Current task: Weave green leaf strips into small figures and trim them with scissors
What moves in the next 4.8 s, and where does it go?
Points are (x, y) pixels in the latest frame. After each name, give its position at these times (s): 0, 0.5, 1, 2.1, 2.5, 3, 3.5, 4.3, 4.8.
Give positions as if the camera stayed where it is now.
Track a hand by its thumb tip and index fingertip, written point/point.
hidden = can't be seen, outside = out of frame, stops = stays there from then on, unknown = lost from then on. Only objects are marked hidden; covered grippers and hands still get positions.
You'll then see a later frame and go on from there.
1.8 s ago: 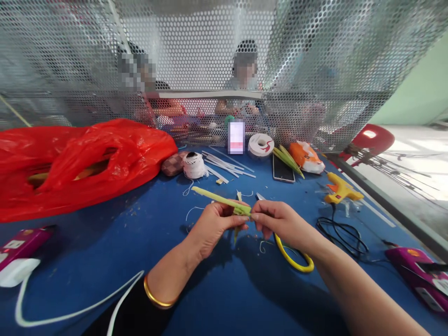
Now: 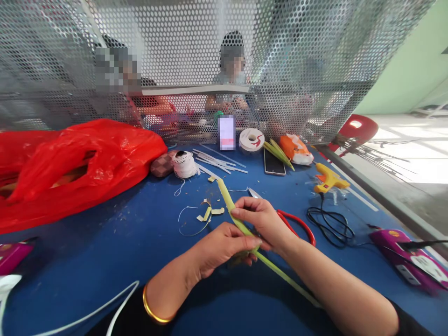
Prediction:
woven green leaf strip figure: (251, 240) (242, 231) (233, 209) (236, 213) (239, 210) (239, 212) (238, 206) (239, 209) (236, 216)
left hand: (263, 241)/(269, 247) (255, 238)/(260, 241) (237, 206)/(233, 205) (238, 206)/(235, 211) (237, 207)/(235, 222) (234, 209)/(225, 224) (232, 202)/(232, 214) (240, 210)/(239, 213) (244, 218)/(242, 219)
right hand: (232, 209)/(237, 214) (230, 215)/(236, 219) (246, 189)/(249, 209) (232, 215)/(237, 212) (233, 219)/(237, 216) (231, 218)/(239, 214) (232, 213)/(236, 207) (239, 202)/(244, 210) (236, 208)/(245, 217)

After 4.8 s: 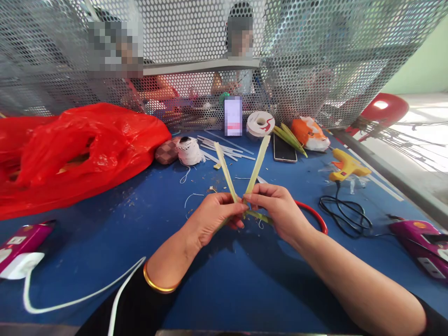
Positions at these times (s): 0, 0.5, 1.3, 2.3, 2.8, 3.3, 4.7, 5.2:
woven green leaf strip figure: (242, 203) (246, 204) (248, 209) (249, 215) (251, 218) (237, 195) stops
left hand: (251, 205)/(249, 207) (246, 192)/(246, 208) (253, 199)/(255, 216) (257, 210)/(255, 216) (265, 218)/(258, 222) (237, 186)/(240, 197) (244, 198)/(244, 188) (242, 189)/(238, 192)
right hand: (243, 195)/(253, 205) (247, 190)/(250, 199) (250, 185)/(253, 196) (243, 197)/(246, 197) (243, 194)/(244, 197) (244, 195)/(248, 199) (240, 194)/(241, 200) (240, 194)/(242, 195)

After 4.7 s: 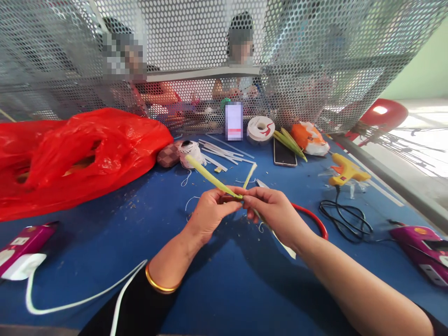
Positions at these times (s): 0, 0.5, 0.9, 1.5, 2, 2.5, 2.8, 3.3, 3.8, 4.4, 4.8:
left hand: (245, 202)/(245, 192) (243, 192)/(240, 195) (244, 195)/(241, 199) (244, 193)/(238, 201) (245, 197)/(238, 205) (248, 195)/(244, 209) (250, 201)/(249, 210) (239, 188)/(241, 189) (244, 192)/(241, 199) (243, 190)/(240, 197) (240, 190)/(239, 194)

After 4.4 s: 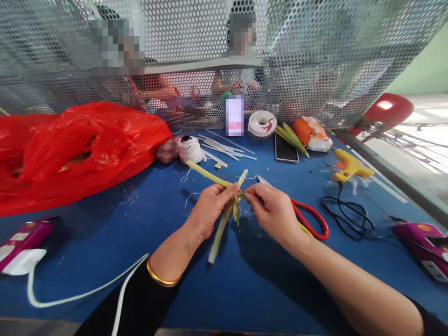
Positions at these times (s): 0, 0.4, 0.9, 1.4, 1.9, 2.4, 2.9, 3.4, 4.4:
woven green leaf strip figure: (237, 195) (236, 194) (236, 194) (246, 195) (242, 188) (243, 190) (247, 194) (251, 191) (244, 199)
left hand: (243, 186)/(240, 193) (240, 186)/(239, 190) (240, 190)/(237, 187) (243, 201)/(250, 195) (240, 193)/(242, 192) (242, 193)/(244, 194) (245, 196)/(245, 203) (239, 202)/(238, 201) (250, 197)/(242, 198)
right hand: (247, 193)/(245, 201) (244, 194)/(241, 199) (240, 196)/(237, 196) (250, 186)/(252, 194) (249, 190)/(249, 192) (249, 198)/(243, 192) (250, 192)/(247, 198) (252, 182)/(254, 191) (244, 196)/(247, 200)

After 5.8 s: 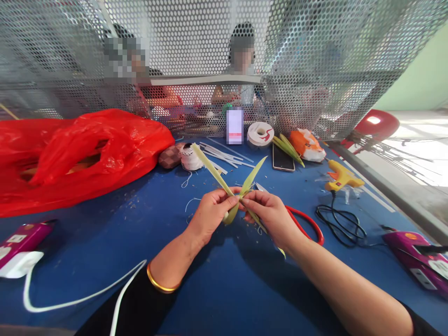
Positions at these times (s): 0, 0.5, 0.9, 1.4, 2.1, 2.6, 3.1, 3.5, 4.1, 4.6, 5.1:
woven green leaf strip figure: (239, 199) (240, 196) (233, 205) (246, 219) (223, 195) (229, 199) stops
left hand: (241, 194)/(244, 190) (242, 205)/(245, 187) (240, 197)/(244, 186) (261, 222)/(268, 224) (223, 189)/(232, 181) (231, 195)/(237, 185) (229, 192)/(236, 181) (234, 195)/(240, 187) (238, 197)/(245, 189) (236, 198)/(244, 189) (231, 195)/(239, 186)
right hand: (241, 199)/(244, 204) (245, 196)/(247, 201) (237, 203)/(239, 209) (241, 210)/(238, 213) (236, 220)/(225, 213) (234, 214)/(230, 214) (236, 214)/(232, 207) (234, 218)/(228, 214) (245, 197)/(246, 205) (245, 196)/(245, 197) (248, 193)/(249, 197)

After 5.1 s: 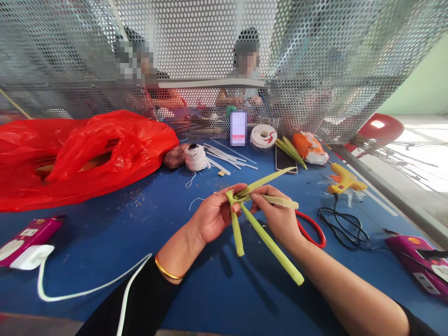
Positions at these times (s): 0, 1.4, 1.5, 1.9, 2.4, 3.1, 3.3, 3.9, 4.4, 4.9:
woven green leaf strip figure: (234, 199) (229, 195) (228, 194) (228, 195) (234, 201) (245, 204) (245, 206) (238, 202) (242, 205) (232, 200)
left hand: (235, 195)/(243, 187) (227, 191)/(235, 181) (226, 190)/(233, 181) (227, 191)/(234, 184) (237, 199)/(243, 193) (252, 197)/(248, 206) (253, 198)/(250, 207) (245, 195)/(245, 199) (252, 197)/(243, 203) (233, 192)/(238, 194)
right hand: (252, 193)/(253, 197) (244, 220)/(235, 205) (247, 217)/(235, 205) (246, 208)/(240, 203) (246, 213)/(240, 215) (250, 197)/(253, 208) (250, 198)/(252, 209) (251, 200)/(249, 201) (247, 202)/(246, 200) (240, 227)/(237, 231)

